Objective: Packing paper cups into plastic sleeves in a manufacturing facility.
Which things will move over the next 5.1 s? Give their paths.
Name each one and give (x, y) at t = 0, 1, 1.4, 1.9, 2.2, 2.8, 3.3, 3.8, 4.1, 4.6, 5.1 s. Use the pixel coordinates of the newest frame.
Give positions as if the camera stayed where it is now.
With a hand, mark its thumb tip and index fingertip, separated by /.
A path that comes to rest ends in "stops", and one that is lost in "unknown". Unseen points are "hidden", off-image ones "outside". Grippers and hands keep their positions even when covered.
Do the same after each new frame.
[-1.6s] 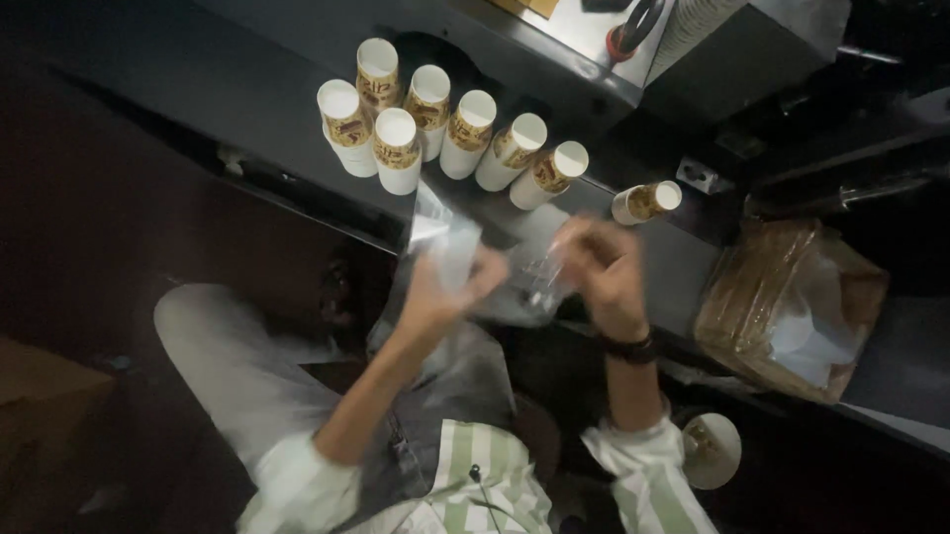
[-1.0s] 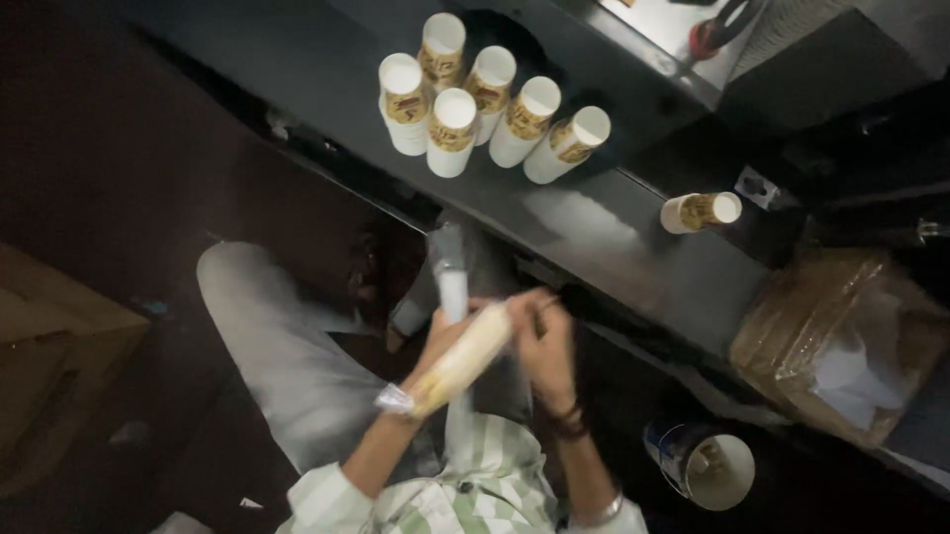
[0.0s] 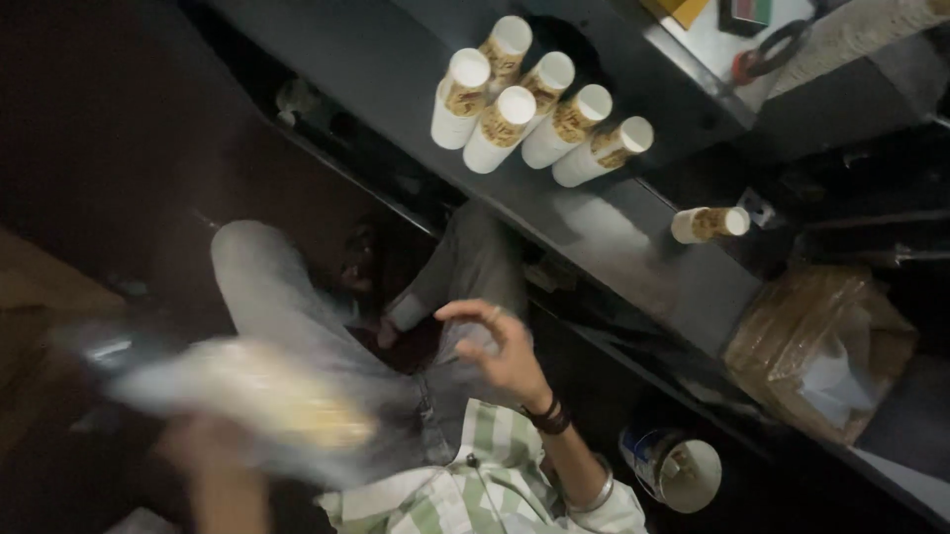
bundle of clear plastic sleeves: (171, 386) (343, 336) (355, 330) (300, 294) (310, 331) (424, 347) (464, 347) (455, 346) stops
long stack of printed paper cups: hidden hidden hidden (394, 339) (446, 299) (579, 291) (725, 212) (684, 145) (671, 146) (714, 146) (668, 219)
left hand: (313, 394)/(316, 373) (333, 275)/(353, 270) (339, 280)/(360, 270) (330, 272)/(332, 231) (332, 295)/(326, 277) (441, 304)/(477, 312) (487, 336)/(495, 345) (480, 342)/(492, 344) stops

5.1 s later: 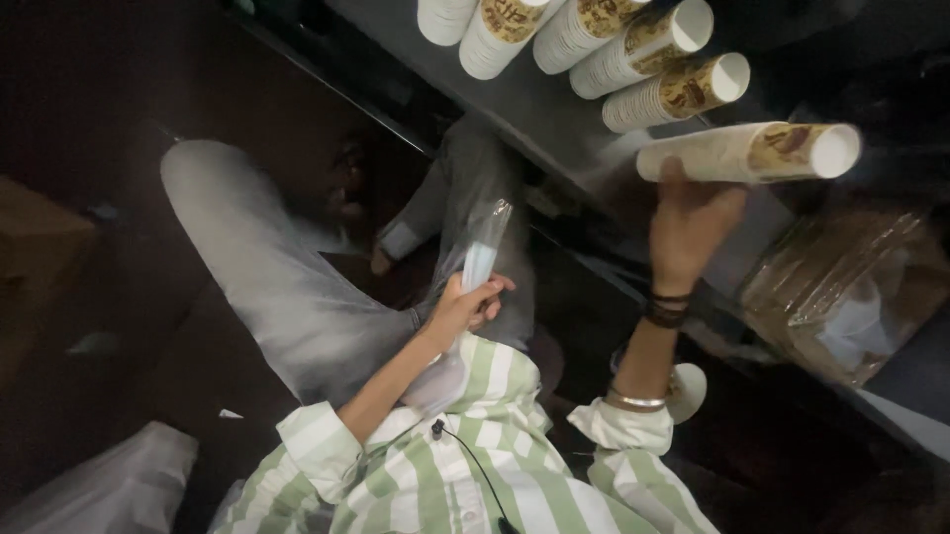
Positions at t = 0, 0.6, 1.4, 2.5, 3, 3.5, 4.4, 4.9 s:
long stack of printed paper cups: (742, 154) (741, 121) (809, 128) (691, 130) stops
short stack of printed paper cups: (762, 155) (762, 155) (762, 155) (725, 173) (712, 171) (712, 171) (739, 175) (729, 172)
right hand: (676, 159)/(736, 151) (689, 142)/(758, 123) (819, 152)/outside (668, 173)/(713, 167) outside unknown

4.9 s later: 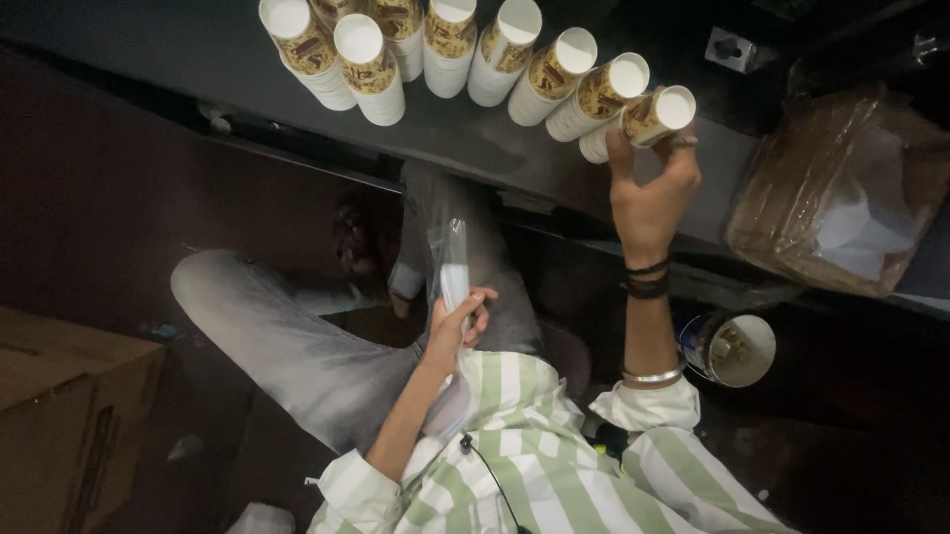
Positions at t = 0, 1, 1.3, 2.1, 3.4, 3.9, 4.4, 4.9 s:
bundle of clear plastic sleeves: (454, 306) (448, 307) (449, 307) (431, 322) (386, 318) (384, 323) (455, 300) (524, 269)
short stack of printed paper cups: (638, 125) (650, 155) (649, 156) (620, 138) (620, 138) (620, 138) (620, 138) (616, 194)
clear plastic sleeve: hidden hidden hidden hidden (412, 318) (423, 337) (513, 314) (618, 212)
left hand: (480, 296)/(492, 298) (474, 294)/(486, 297) (474, 295)/(486, 296) (459, 308)/(459, 294) (418, 315)/(419, 302) (422, 316)/(427, 319) (492, 310)/(493, 315) (549, 225)/(555, 233)
right hand: (607, 136)/(640, 118) (600, 171)/(661, 148) (604, 166)/(686, 126) (533, 224)/(584, 180) (428, 295)/(415, 294) (446, 303)/(440, 312) (534, 296)/(529, 295) (591, 171)/(605, 158)

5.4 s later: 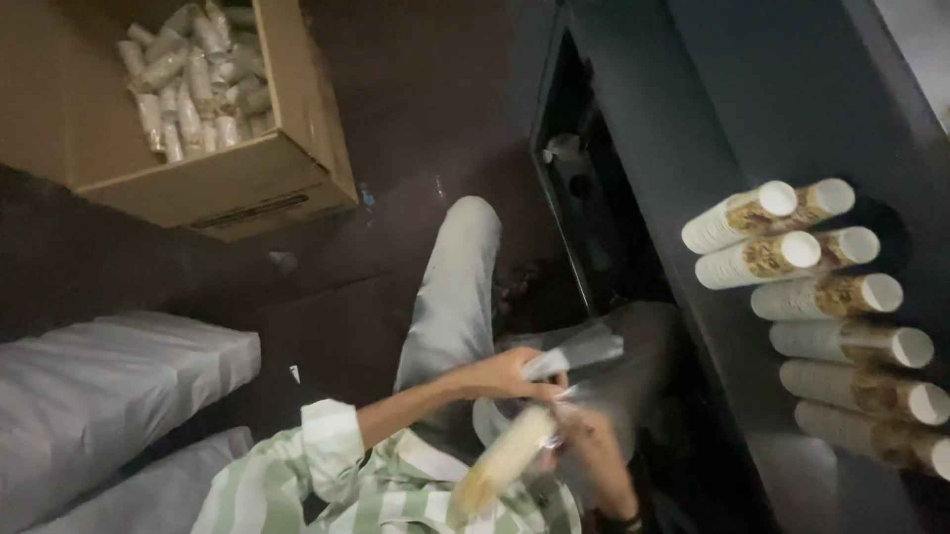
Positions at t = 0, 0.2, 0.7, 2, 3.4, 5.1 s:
bundle of clear plastic sleeves: (542, 366) (540, 365) (366, 283) (549, 343) (529, 399) hidden
long stack of printed paper cups: (873, 438) (873, 438) (873, 438) (873, 438) (873, 438) (670, 389)
short stack of printed paper cups: (502, 463) (544, 432) (371, 220) hidden hidden hidden
clear plastic sleeve: (505, 460) (546, 427) (367, 220) hidden hidden hidden
clear plastic sleeve: hidden hidden hidden (576, 406) (530, 422) (659, 379)
left hand: (558, 400)/(561, 391) (555, 392)/(565, 385) (378, 252)/(399, 251) (567, 367)/(565, 367) (553, 421)/(551, 405) unknown
right hand: (563, 415)/(547, 429) (636, 362)/(611, 355) (619, 381)/(631, 354) (610, 404)/(611, 382) (554, 423)/(546, 417) (698, 367)/(684, 345)

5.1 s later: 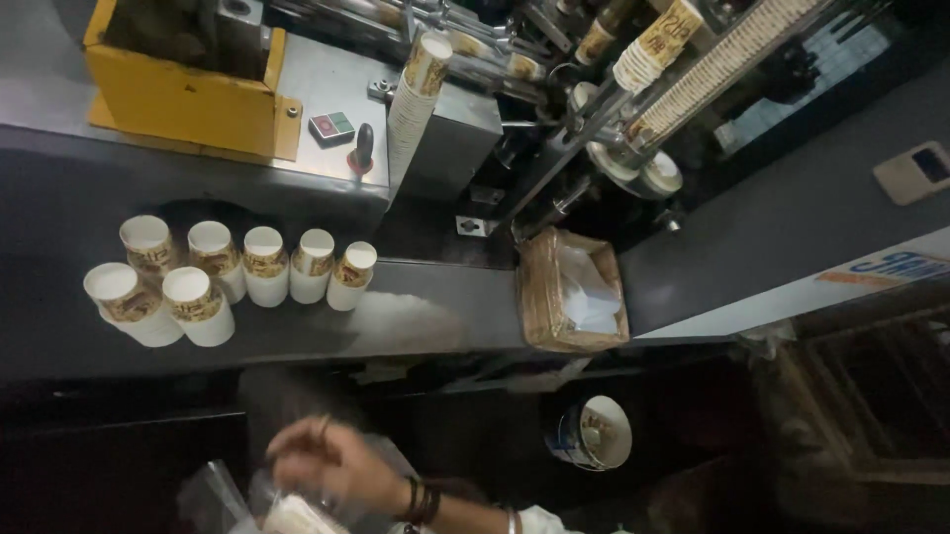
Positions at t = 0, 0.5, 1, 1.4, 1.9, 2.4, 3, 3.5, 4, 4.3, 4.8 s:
bundle of clear plastic sleeves: hidden hidden hidden outside outside outside outside (268, 383) (320, 459) outside outside
stack of printed paper cups: (350, 277) (350, 277) (350, 277) (350, 277) (350, 277) (350, 277) (350, 277) (350, 277) (383, 446) outside outside
clear plastic sleeve: hidden hidden hidden hidden outside outside outside (365, 350) (373, 461) outside outside
right hand: (292, 471)/(273, 467) (263, 528)/(243, 499) outside outside/(257, 495) (300, 521)/(314, 527) outside/(273, 527) outside (363, 292)/(368, 295) (366, 405)/(374, 398) outside outside

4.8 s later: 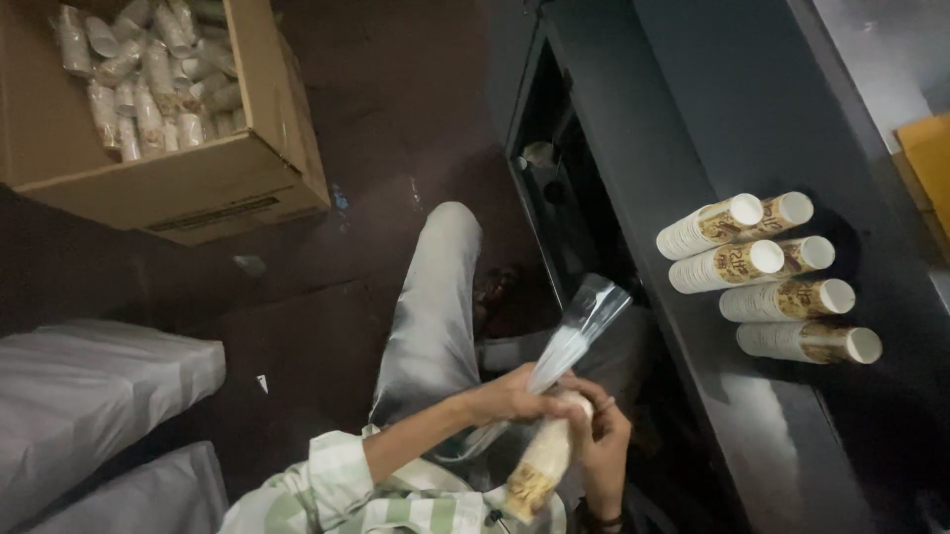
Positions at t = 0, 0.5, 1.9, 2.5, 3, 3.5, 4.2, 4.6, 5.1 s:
bundle of clear plastic sleeves: (546, 371) (327, 271) (543, 355) (535, 422) (694, 242) (619, 303) (532, 367) (468, 301) (493, 352)
stack of printed paper cups: (546, 457) (111, 73) hidden hidden hidden hidden hidden hidden hidden
stack of printed paper cups: (726, 266) (726, 266) (726, 266) (726, 266) (726, 266) (695, 314) (514, 429) (492, 372) hidden
clear plastic sleeve: (546, 457) (112, 73) hidden hidden hidden hidden hidden hidden hidden
clear plastic sleeve: hidden hidden (577, 402) (510, 464) (719, 310) (696, 314) (519, 423) (491, 372) hidden
left hand: (563, 412)/(586, 394) (361, 267)/(373, 246) (570, 385)/(574, 385) (540, 441)/(533, 444) (754, 281)/(756, 279) (649, 303)/(650, 304) (540, 403)/(547, 383) (473, 348)/(466, 324) (510, 352)/(518, 314)
right hand: (574, 405)/(571, 384) (597, 386)/(595, 367) (599, 400)/(601, 373) (530, 454)/(520, 437) (796, 290)/(804, 280) (697, 313)/(706, 313) (613, 369)/(586, 374) (579, 374)/(579, 357) (537, 364)/(536, 354)

